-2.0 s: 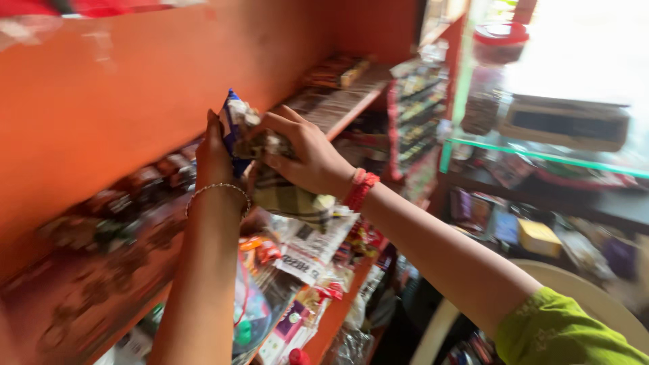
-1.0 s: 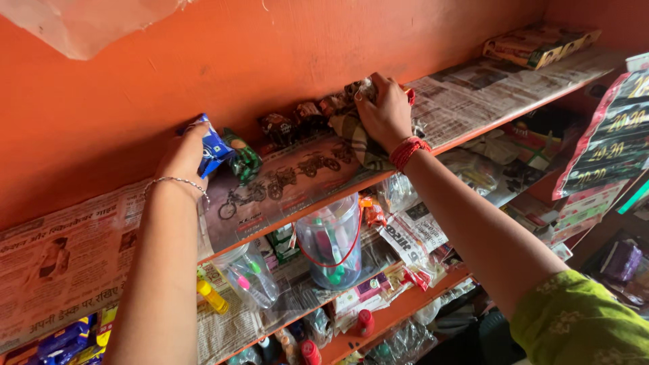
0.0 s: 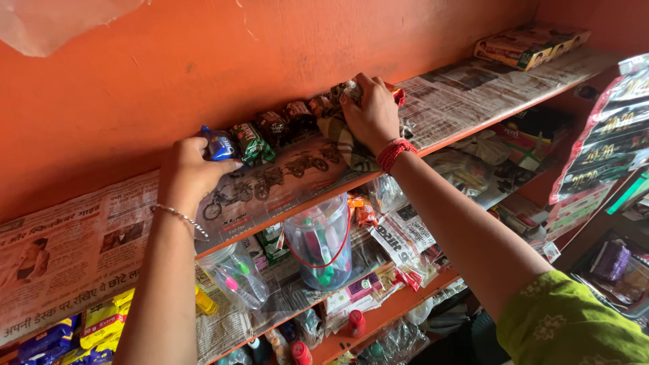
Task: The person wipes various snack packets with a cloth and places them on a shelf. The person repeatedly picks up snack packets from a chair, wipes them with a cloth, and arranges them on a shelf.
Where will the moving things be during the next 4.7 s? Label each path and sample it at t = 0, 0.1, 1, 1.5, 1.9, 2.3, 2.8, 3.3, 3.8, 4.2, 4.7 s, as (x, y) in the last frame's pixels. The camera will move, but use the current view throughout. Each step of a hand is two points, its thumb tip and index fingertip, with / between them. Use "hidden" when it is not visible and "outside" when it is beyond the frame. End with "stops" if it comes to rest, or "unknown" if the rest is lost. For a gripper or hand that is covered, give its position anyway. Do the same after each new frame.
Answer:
green checked cloth: (345, 134) (346, 134) (343, 134) (352, 135) (432, 175) (616, 295) outside outside outside outside outside
left hand: (239, 167)/(222, 155) (237, 166)/(220, 158) (258, 157)/(217, 142) (307, 137)/(265, 101) (397, 149)/(397, 108) (586, 249)/(608, 212) outside outside outside outside outside
right hand: (344, 97)/(353, 85) (344, 97)/(351, 83) (344, 104)/(351, 83) (346, 107)/(351, 86) (424, 143)/(425, 113) (622, 266)/(637, 237) outside outside outside outside outside

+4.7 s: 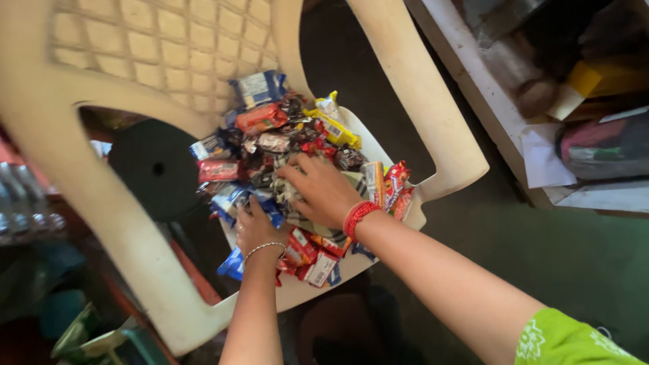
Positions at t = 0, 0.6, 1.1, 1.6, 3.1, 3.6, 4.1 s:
green checked cloth: (309, 208) (310, 206) (309, 213) (276, 238) (167, 246) (124, 217) (100, 199)
red biscuit packet: (300, 246) (300, 246) (271, 235) hidden (107, 147) (47, 138) outside
left hand: (289, 223)/(248, 196) (291, 231)/(262, 222) (279, 232)/(261, 226) (235, 211)/(241, 198) (75, 101)/(174, 126) (43, 94)/(153, 87) outside/(89, 89)
right hand: (295, 202)/(279, 174) (301, 206)/(288, 178) (303, 205)/(290, 177) (260, 213)/(254, 181) (131, 200)/(127, 157) (126, 195)/(80, 128) (70, 143)/(39, 73)

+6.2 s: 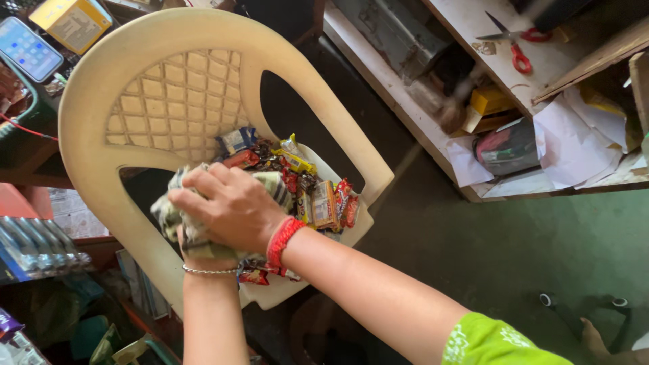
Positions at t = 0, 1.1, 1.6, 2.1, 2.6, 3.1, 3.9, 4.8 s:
green checked cloth: (201, 218) (180, 216) (179, 238) (208, 230) outside hidden hidden hidden
red biscuit packet: hidden hidden hidden (141, 226) outside hidden hidden hidden
left hand: (251, 197)/(217, 172) (123, 214)/(182, 163) (129, 210)/(189, 170) (67, 231)/(153, 186) outside unknown
right hand: (190, 209)/(173, 194) (191, 224)/(161, 192) (179, 240)/(144, 207) (190, 206)/(166, 174) (76, 327)/outside unknown

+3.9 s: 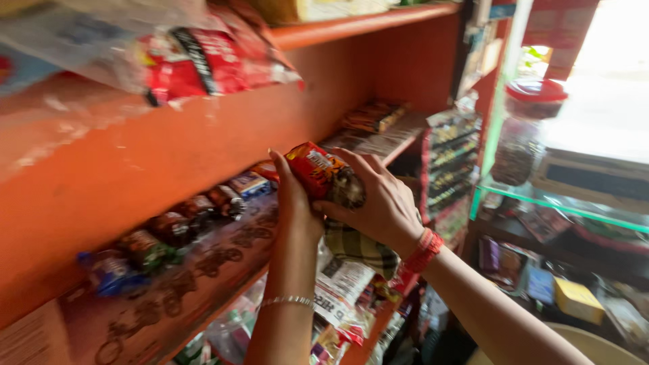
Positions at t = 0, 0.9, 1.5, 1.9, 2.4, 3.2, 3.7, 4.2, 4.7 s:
green checked cloth: (357, 235) (280, 213) (290, 208) (295, 208) (303, 202) (347, 245) (430, 316) outside outside
red biscuit packet: (314, 169) (235, 172) (247, 165) (258, 163) (259, 164) (276, 167) (276, 167) hidden hidden
left hand: (271, 157)/(314, 154) (249, 255)/(238, 234) (251, 253)/(236, 253) (253, 252)/(238, 247) (255, 253)/(239, 241) (253, 251)/(243, 237) (371, 279)/(364, 263) (475, 354)/(469, 340) outside
right hand: (320, 209)/(338, 147) (241, 189)/(258, 164) (254, 182)/(264, 156) (264, 180)/(277, 152) (267, 186)/(281, 143) (321, 229)/(316, 208) (398, 298)/(388, 279) outside/(496, 349) outside

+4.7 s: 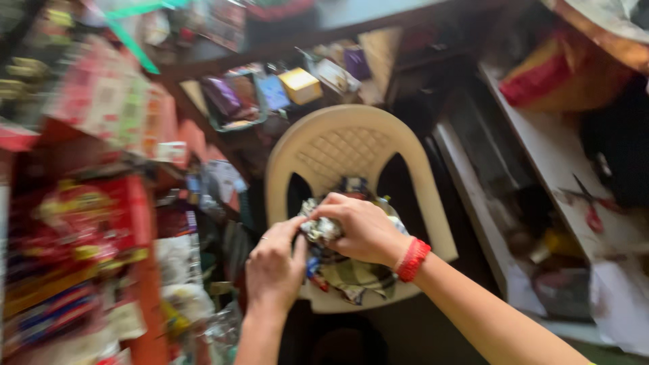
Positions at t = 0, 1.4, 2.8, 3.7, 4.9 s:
green checked cloth: (347, 259) (390, 225) (365, 222) (356, 214) (349, 220)
red biscuit packet: hidden (373, 229) (351, 200) (339, 193) (334, 194)
left hand: (301, 237)/(300, 219) (370, 230)/(366, 225) (351, 208)/(348, 197) (340, 195)/(352, 191) (326, 192)/(345, 187)
right hand: (330, 242)/(310, 221) (384, 220)/(382, 208) (364, 209)/(365, 197) (356, 198)/(357, 187) (351, 217)/(346, 202)

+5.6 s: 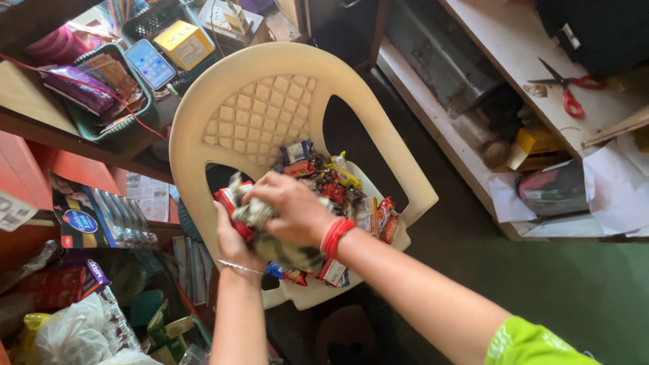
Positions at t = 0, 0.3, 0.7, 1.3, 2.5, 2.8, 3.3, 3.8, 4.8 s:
green checked cloth: (276, 233) (253, 205) (302, 224) (277, 308) hidden hidden hidden hidden hidden
red biscuit packet: (233, 211) (250, 226) (290, 252) (183, 259) hidden hidden hidden hidden hidden
left hand: (214, 200)/(246, 183) (238, 204)/(256, 186) (270, 211)/(293, 217) (105, 255)/(167, 209) unknown
right hand: (263, 220)/(245, 203) (251, 209)/(236, 189) (285, 197)/(275, 182) (227, 270)/(253, 244) unknown

